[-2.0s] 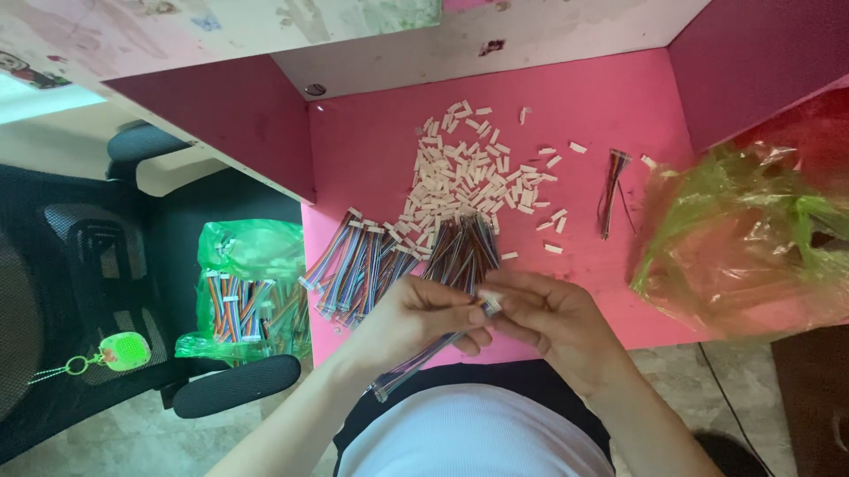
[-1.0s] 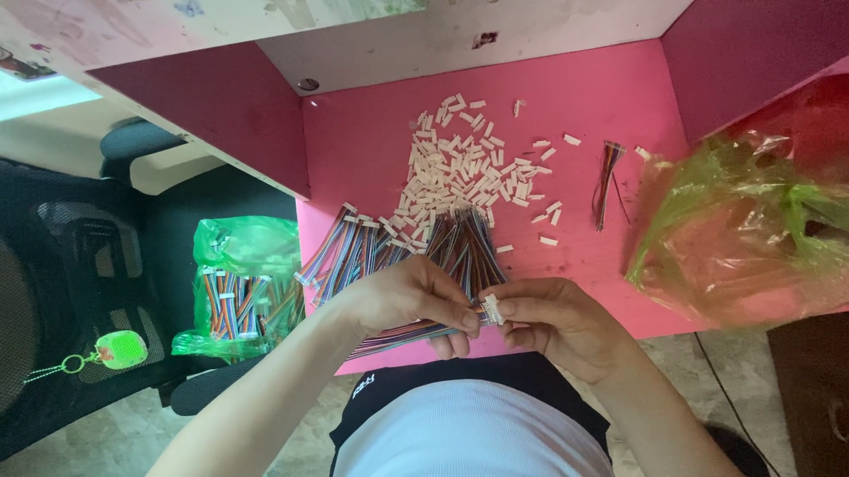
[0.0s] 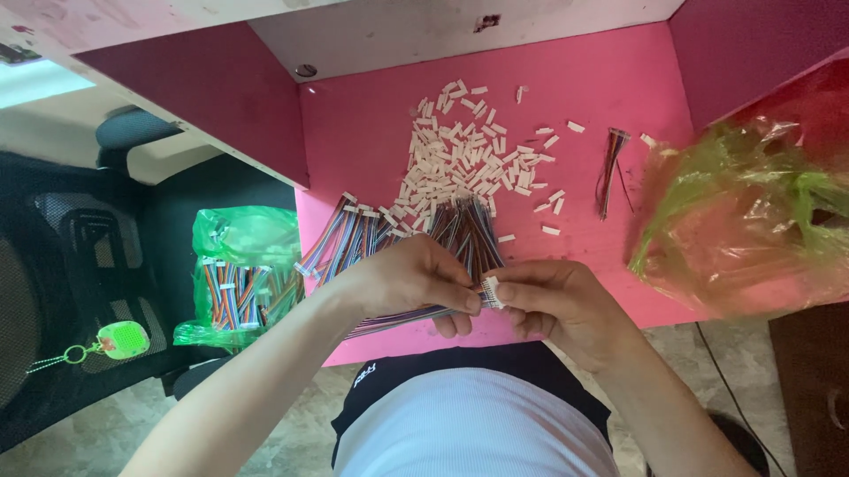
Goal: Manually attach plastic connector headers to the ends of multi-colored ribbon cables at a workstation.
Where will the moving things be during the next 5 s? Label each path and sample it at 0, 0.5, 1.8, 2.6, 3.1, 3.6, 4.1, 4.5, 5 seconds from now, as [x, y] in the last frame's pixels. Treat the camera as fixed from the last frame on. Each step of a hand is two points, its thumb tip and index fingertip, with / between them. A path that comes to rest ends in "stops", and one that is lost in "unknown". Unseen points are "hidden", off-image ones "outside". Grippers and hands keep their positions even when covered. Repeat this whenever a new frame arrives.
multi-colored ribbon cable: [411, 315] [417, 322] [352, 294] [365, 291] [365, 291] [365, 291] [365, 291] hidden hidden
multi-colored ribbon cable: hidden hidden hidden hidden hidden [496, 245] [486, 235] [459, 263] [454, 320]
white plastic connector header: [492, 291] [491, 285] [357, 255] [388, 252] [388, 252] [388, 252] [388, 252] hidden hidden
handful of white connector headers: hidden hidden hidden hidden [562, 162] [534, 273] [538, 292] [520, 320] [547, 289]
left hand: [475, 305]/[469, 314] [480, 305]/[470, 318] [354, 265]/[349, 275] [410, 298]/[402, 295] [514, 287]/[506, 271] [493, 252]/[500, 233] [495, 284]/[506, 292] [439, 201]/[462, 201] [494, 275]/[502, 285]
right hand: [510, 290]/[494, 281] [499, 289]/[492, 282] [522, 238]/[563, 198] [496, 180]/[498, 170] [561, 140]/[559, 144] [526, 228]/[517, 258] [501, 294]/[497, 303] [483, 323]/[488, 332] [512, 245]/[515, 274]

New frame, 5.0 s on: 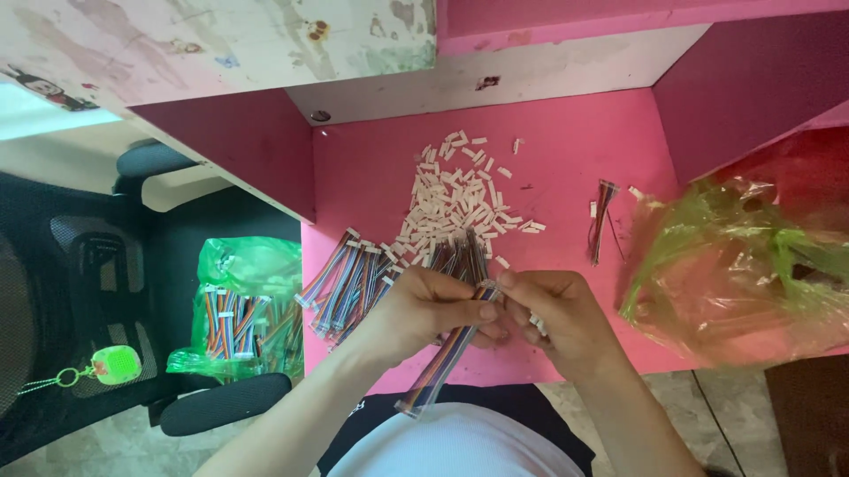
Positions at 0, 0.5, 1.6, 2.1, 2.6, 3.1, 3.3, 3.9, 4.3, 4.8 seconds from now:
multi-colored ribbon cable: [448, 351] [444, 357] [428, 359] [410, 348] stops
handful of white connector headers: [537, 323] [529, 327] [518, 356] [535, 344] [539, 344] [543, 349] [544, 350] [544, 350] [546, 347] [536, 321]
left hand: [487, 308]/[495, 318] [482, 311]/[488, 321] [473, 323]/[485, 330] [471, 333]/[470, 347] stops
right hand: [505, 281]/[507, 308] [498, 284]/[481, 297] [497, 317]/[477, 310] [508, 321]/[489, 316] [509, 319]/[492, 315] [509, 325]/[492, 317] stops

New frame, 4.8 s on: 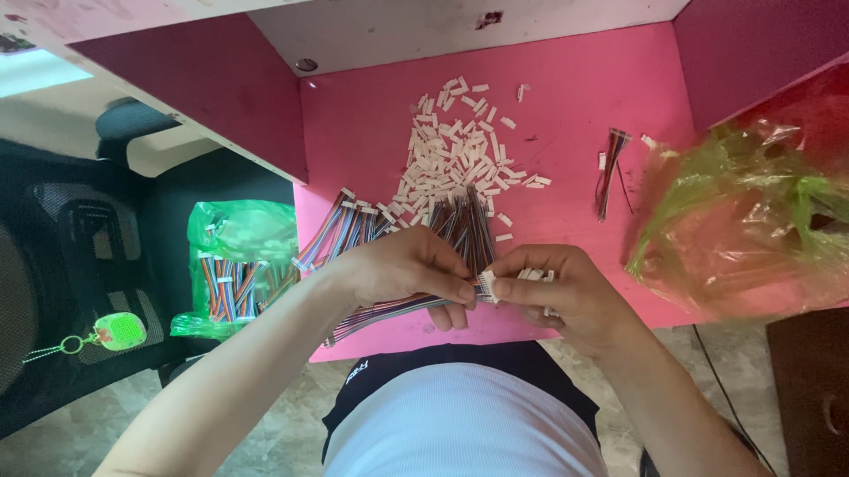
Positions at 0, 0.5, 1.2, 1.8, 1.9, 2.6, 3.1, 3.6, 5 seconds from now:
multi-colored ribbon cable: [402, 306] [405, 315] [408, 307] [415, 299] [415, 299] [369, 272] [371, 275] [371, 275] hidden
multi-colored ribbon cable: hidden hidden hidden hidden hidden hidden [484, 246] [498, 218] [447, 312]
white plastic connector header: [488, 285] [484, 282] [476, 281] [474, 272] [474, 271] [388, 239] hidden hidden hidden
handful of white connector headers: [537, 278] [528, 282] [516, 281] [514, 290] [514, 290] [524, 295] [529, 297] [530, 304] [538, 289]
left hand: [471, 295]/[468, 304] [472, 299]/[468, 309] [466, 293]/[456, 310] [463, 288]/[448, 292] [461, 287]/[448, 292] [388, 221]/[369, 196] [462, 265]/[460, 264] [491, 266]/[505, 265] [493, 266]/[500, 270]
right hand: [503, 286]/[494, 277] [490, 289]/[487, 280] [481, 293]/[478, 286] [481, 281]/[480, 275] [483, 278]/[479, 273] [489, 285]/[503, 272] [503, 265]/[502, 276] [506, 267]/[500, 274] [513, 231]/[493, 259]

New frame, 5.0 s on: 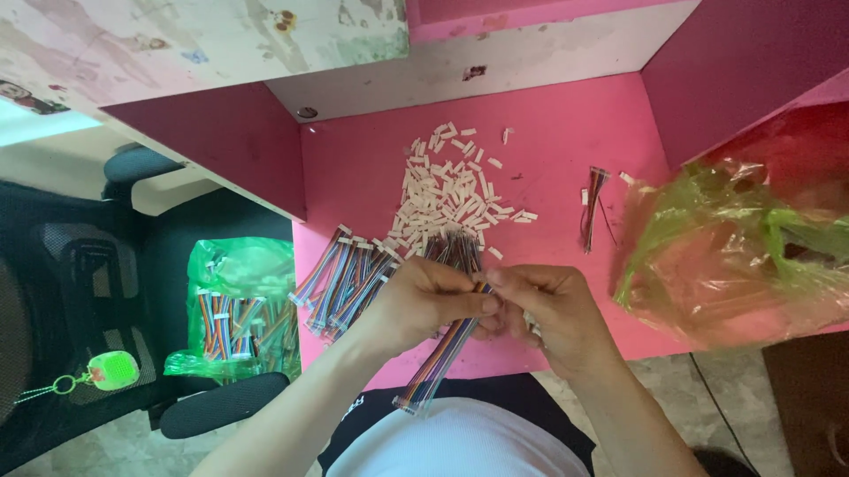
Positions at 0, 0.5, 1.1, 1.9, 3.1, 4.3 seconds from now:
multi-colored ribbon cable: [446, 347] [429, 332] [421, 343] [408, 342] stops
white plastic connector header: hidden hidden [478, 296] [490, 319] stops
handful of white connector headers: [532, 323] [527, 307] [518, 315] [537, 329] [542, 325] [535, 316]
left hand: [488, 302]/[495, 306] [469, 284]/[479, 292] [463, 307]/[475, 315] [470, 330]/[471, 342] [470, 330]/[467, 341] [464, 313]/[468, 332]
right hand: [506, 269]/[488, 295] [525, 267]/[492, 266] [510, 285]/[479, 283] [508, 321]/[485, 303] [506, 321]/[485, 306] [494, 321]/[488, 312]

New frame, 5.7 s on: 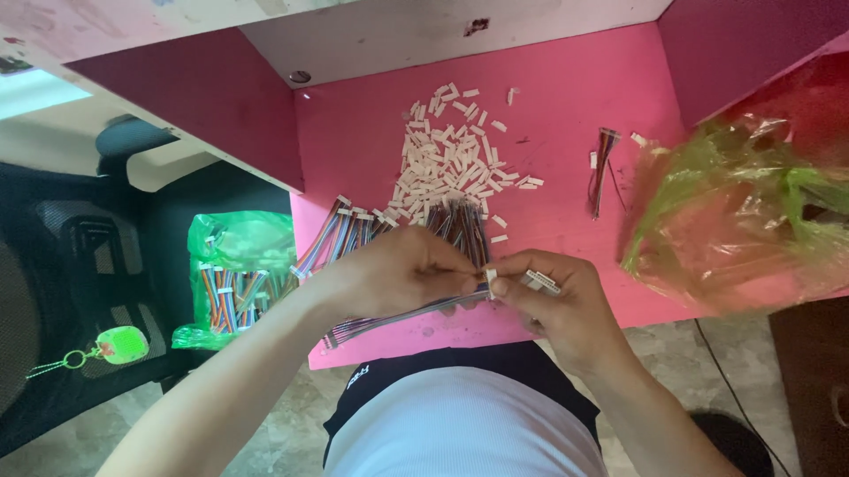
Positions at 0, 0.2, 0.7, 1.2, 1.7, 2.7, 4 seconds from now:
multi-colored ribbon cable: [405, 313] [414, 303] [419, 291] [421, 287] [377, 287] [373, 278] [373, 278]
multi-colored ribbon cable: hidden hidden hidden hidden hidden [537, 258] [490, 305]
white plastic connector header: [491, 281] [494, 280] [486, 276] [479, 267] [395, 254] [391, 245] [391, 245]
handful of white connector headers: [540, 281] [535, 283] [531, 282] [523, 280] [542, 298] [577, 333] [577, 286]
left hand: [472, 288]/[473, 295] [470, 287]/[461, 301] [469, 293]/[459, 297] [466, 286]/[460, 286] [382, 241]/[372, 227] [498, 272]/[516, 283] [529, 266]/[531, 277]
right hand: [499, 292]/[492, 283] [492, 292]/[488, 285] [495, 289]/[492, 278] [489, 279]/[482, 270] [496, 298]/[513, 281] [554, 300]/[539, 313] [557, 227]/[542, 252]

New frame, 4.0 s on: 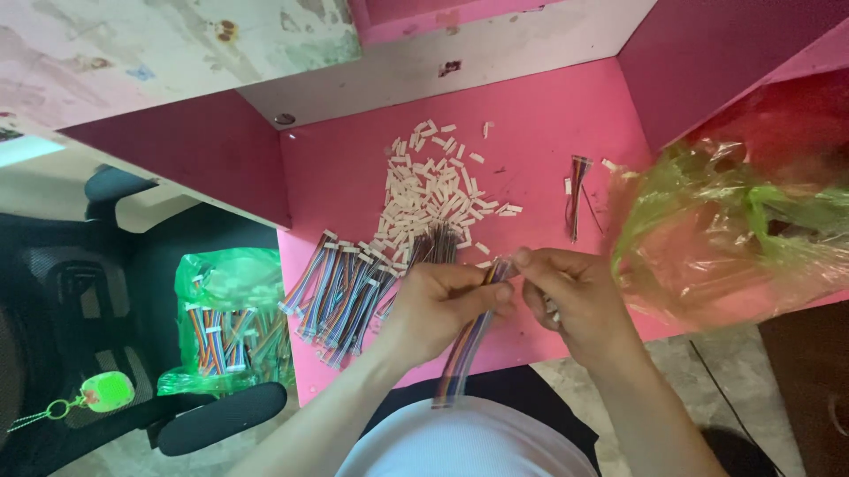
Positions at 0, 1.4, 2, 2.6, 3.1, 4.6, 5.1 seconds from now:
multi-colored ribbon cable: [470, 334] [447, 340] [445, 350] [442, 353] [442, 354] [431, 342] [419, 351]
handful of white connector headers: [552, 311] [540, 315] [535, 313] [524, 315] [524, 320] [519, 319] [510, 296]
left hand: [504, 295]/[507, 305] [484, 296]/[479, 309] [480, 295]/[486, 305] [475, 297]/[484, 308] [479, 298]/[486, 311] [473, 289]/[486, 297] [460, 312]/[474, 313]
right hand: [529, 256]/[517, 279] [522, 269]/[505, 270] [508, 265]/[493, 271] [489, 257]/[498, 302] [489, 260]/[486, 302] [490, 260]/[469, 266] [518, 274]/[483, 267]

